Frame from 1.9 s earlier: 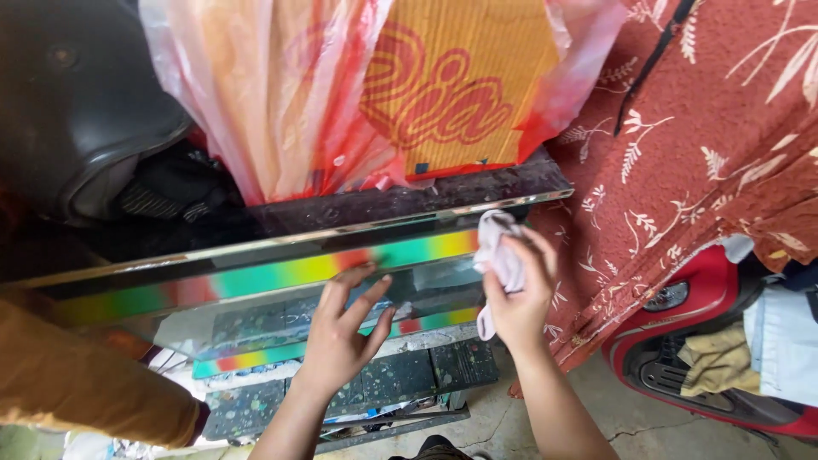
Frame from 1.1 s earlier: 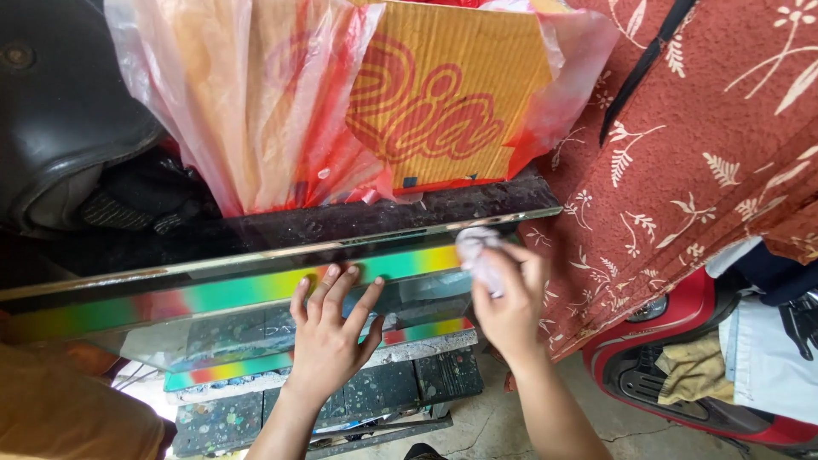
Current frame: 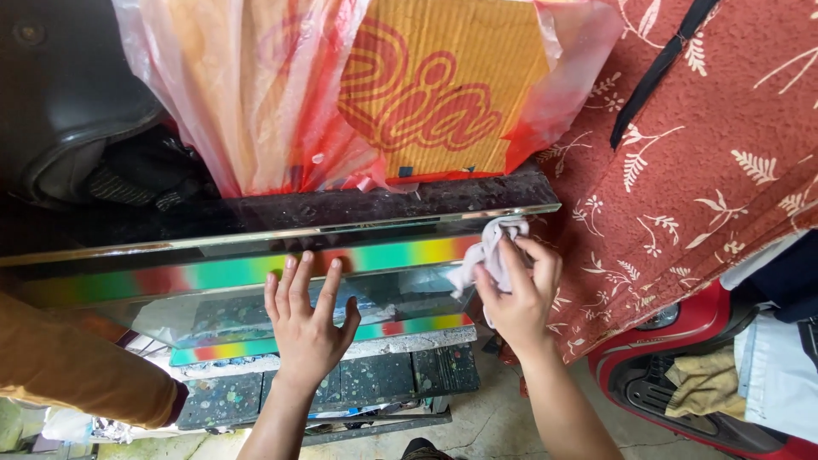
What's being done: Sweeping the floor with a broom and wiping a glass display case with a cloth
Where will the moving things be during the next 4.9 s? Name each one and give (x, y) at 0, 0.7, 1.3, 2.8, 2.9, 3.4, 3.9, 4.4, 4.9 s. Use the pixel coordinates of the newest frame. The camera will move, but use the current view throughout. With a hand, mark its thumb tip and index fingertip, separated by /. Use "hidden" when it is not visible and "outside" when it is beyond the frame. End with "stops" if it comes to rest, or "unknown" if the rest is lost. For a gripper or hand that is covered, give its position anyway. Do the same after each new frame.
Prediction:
pale pink wiping cloth: (492, 256) (518, 260) (480, 255) (386, 322) (358, 319) (308, 334) (338, 252) (233, 340) (223, 334)
left hand: (352, 295)/(337, 263) (345, 297)/(341, 261) (350, 302)/(338, 266) (397, 376)/(359, 317) (405, 377)/(375, 315) (287, 307)/(265, 296) (346, 286)/(363, 274) (158, 284)/(159, 268) (159, 294)/(149, 279)
right hand: (478, 265)/(501, 239) (526, 244)/(533, 230) (486, 252)/(483, 237) (392, 329)/(387, 287) (396, 344)/(380, 302) (452, 287)/(455, 259) (461, 237)/(469, 209) (461, 232)/(473, 215) (461, 233)/(472, 219)

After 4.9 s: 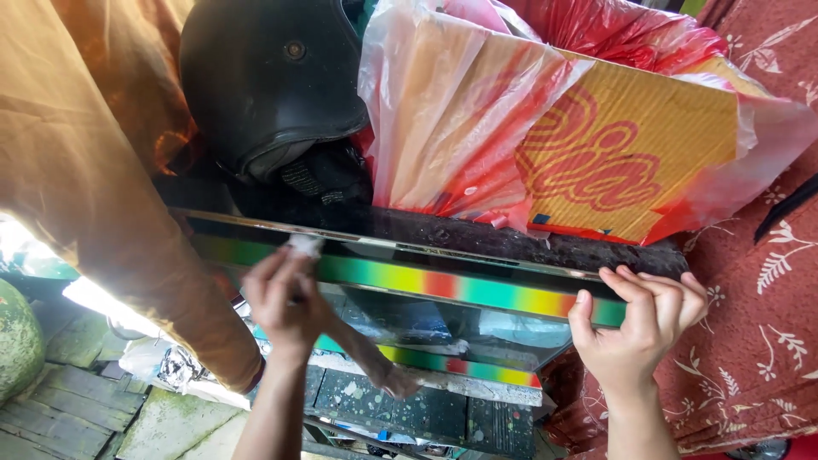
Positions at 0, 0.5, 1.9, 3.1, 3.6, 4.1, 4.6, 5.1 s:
pale pink wiping cloth: (339, 319) (201, 256) (331, 273) (318, 325) (286, 261) (474, 340) (565, 385) (606, 403)
left hand: (300, 270)/(298, 255) (205, 267)/(197, 240) (328, 274)/(350, 264) (274, 288)/(276, 262) (285, 274)/(292, 268) (479, 304)/(491, 301) (596, 352)/(610, 325) (579, 391)/(611, 375)
right hand: (590, 289)/(604, 277) (591, 287)/(607, 280) (587, 294)/(603, 281) (590, 295)/(607, 281) (588, 293)/(605, 279) (586, 345)/(595, 325) (537, 378)/(594, 340) (617, 342)/(623, 327)

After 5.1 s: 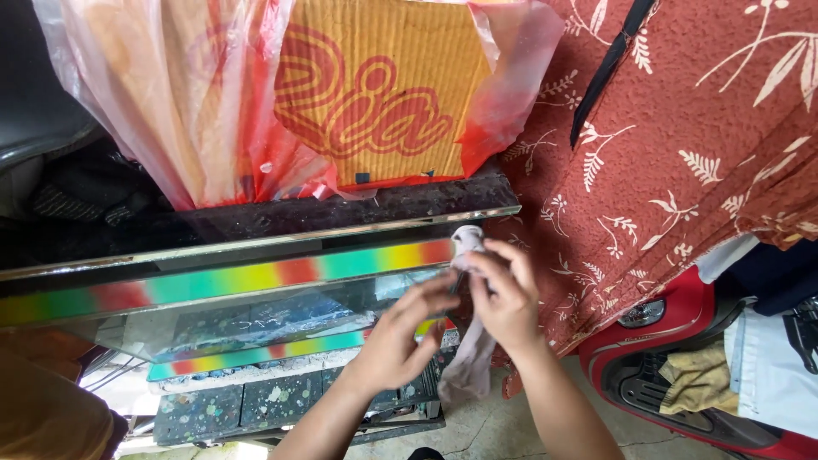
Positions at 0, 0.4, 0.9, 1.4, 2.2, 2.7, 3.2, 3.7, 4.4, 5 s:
pale pink wiping cloth: (473, 326) (519, 289) (490, 261) (474, 336) (338, 352) (222, 373) (111, 391) (108, 385) (233, 345) (354, 313)
left hand: (436, 326)/(460, 302) (408, 404)/(423, 391) (419, 417)/(426, 402) (465, 364)/(458, 322) (292, 292)/(299, 276) (160, 317)/(158, 297) outside (69, 326)/(65, 309) (237, 287)/(246, 268) (383, 270)/(390, 254)
right hand: (475, 268)/(472, 253) (502, 232)/(499, 220) (492, 221)/(491, 210) (480, 343)/(485, 333) (471, 316)/(478, 295) (475, 265)/(491, 231) (456, 235)/(483, 213) (461, 228)/(484, 214) (467, 229)/(483, 212) (468, 223)/(486, 211)

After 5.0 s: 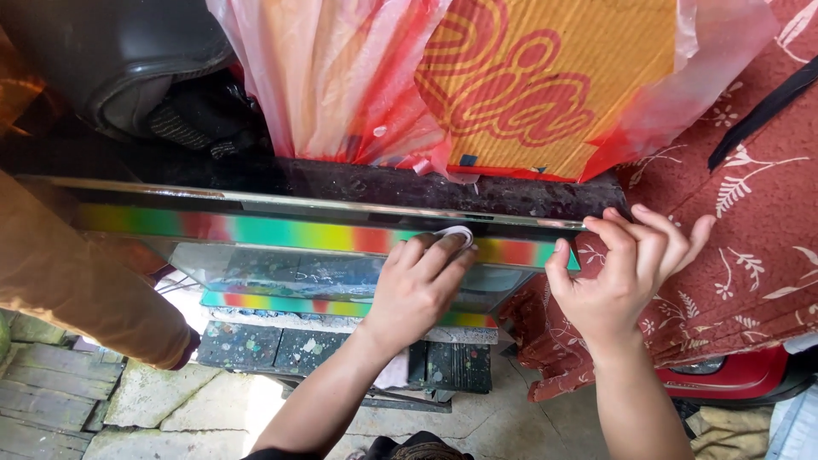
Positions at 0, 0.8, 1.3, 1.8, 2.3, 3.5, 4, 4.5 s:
pale pink wiping cloth: (422, 300) (313, 317) (434, 287) (485, 323) (553, 306) (510, 345) (520, 341) (496, 345)
left hand: (461, 263)/(473, 249) (362, 280)/(351, 262) (445, 290)/(464, 280) (518, 302)/(527, 280) (577, 361)/(582, 331) (494, 301)/(499, 284) (527, 310)/(500, 275) (475, 291)/(470, 269)
right hand: (568, 237)/(593, 228) (477, 328)/(475, 315) (463, 351)/(468, 307) (512, 337)/(521, 297) (559, 300)/(559, 290) (591, 328)/(608, 299) (603, 267)/(627, 227) (593, 261)/(615, 222)

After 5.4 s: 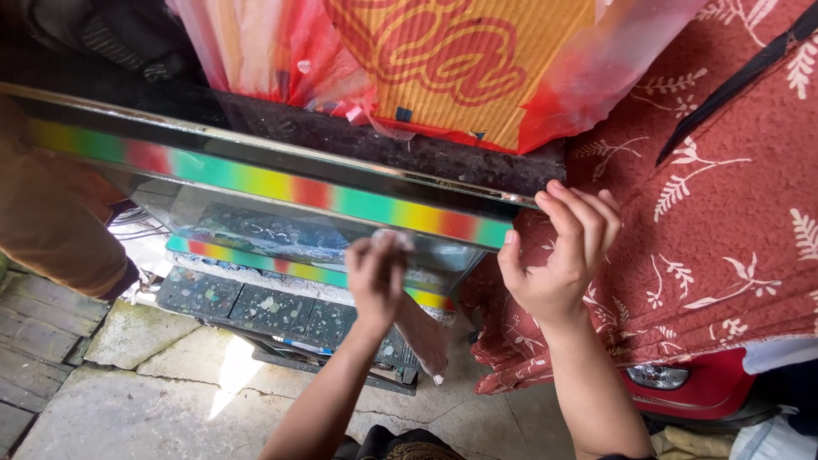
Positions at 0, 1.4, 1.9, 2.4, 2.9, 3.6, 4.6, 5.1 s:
pale pink wiping cloth: (413, 313) (251, 296) (178, 271) (132, 272) (133, 287) (178, 246) (176, 293) (183, 256)
left hand: (395, 257)/(392, 239) (240, 212)/(225, 195) (108, 179)/(84, 171) (107, 181)/(118, 175) (138, 191)/(149, 183) (201, 213)/(205, 195) (183, 223)/(173, 212) (196, 223)/(190, 222)
right hand: (508, 229)/(539, 193) (501, 215)/(533, 196) (502, 206)/(533, 196) (515, 211)/(533, 197) (528, 220)/(545, 200) (537, 220)/(554, 200) (328, 282)/(301, 263) (275, 296)/(259, 256)

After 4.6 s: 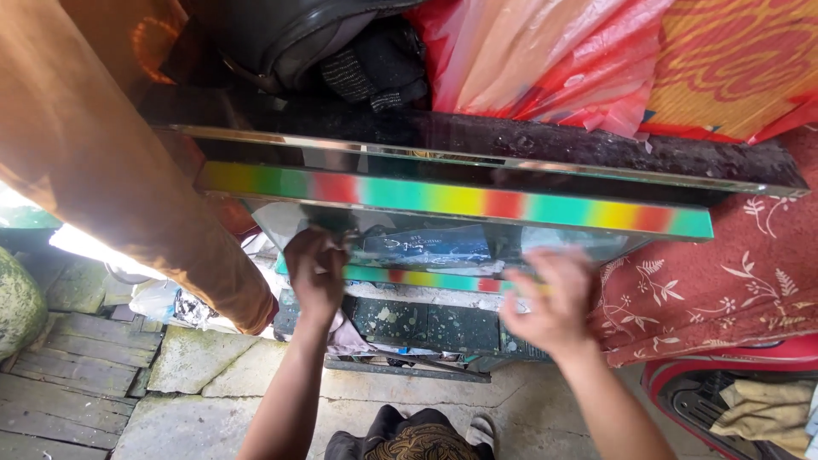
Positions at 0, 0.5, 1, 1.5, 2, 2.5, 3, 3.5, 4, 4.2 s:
pale pink wiping cloth: (343, 313) (349, 276) (308, 302) (395, 336) (560, 298) (601, 324) (581, 296) (564, 309) (533, 329) (549, 333)
left hand: (332, 242)/(327, 233) (353, 241)/(353, 242) (338, 276)/(333, 265) (455, 293)/(461, 284) (562, 300)/(569, 294) (618, 332)/(630, 321) (559, 372)/(566, 365) (575, 306)/(560, 288) (505, 288)/(493, 282) (524, 289)/(508, 282)
right hand: (511, 285)/(504, 270) (421, 303)/(409, 266) (409, 335)/(401, 312) (469, 350)/(464, 325) (560, 350)/(564, 319) (599, 325)/(602, 299) (577, 301)/(578, 301) (572, 308)/(558, 300) (554, 367)/(541, 322) (568, 357)/(565, 352)

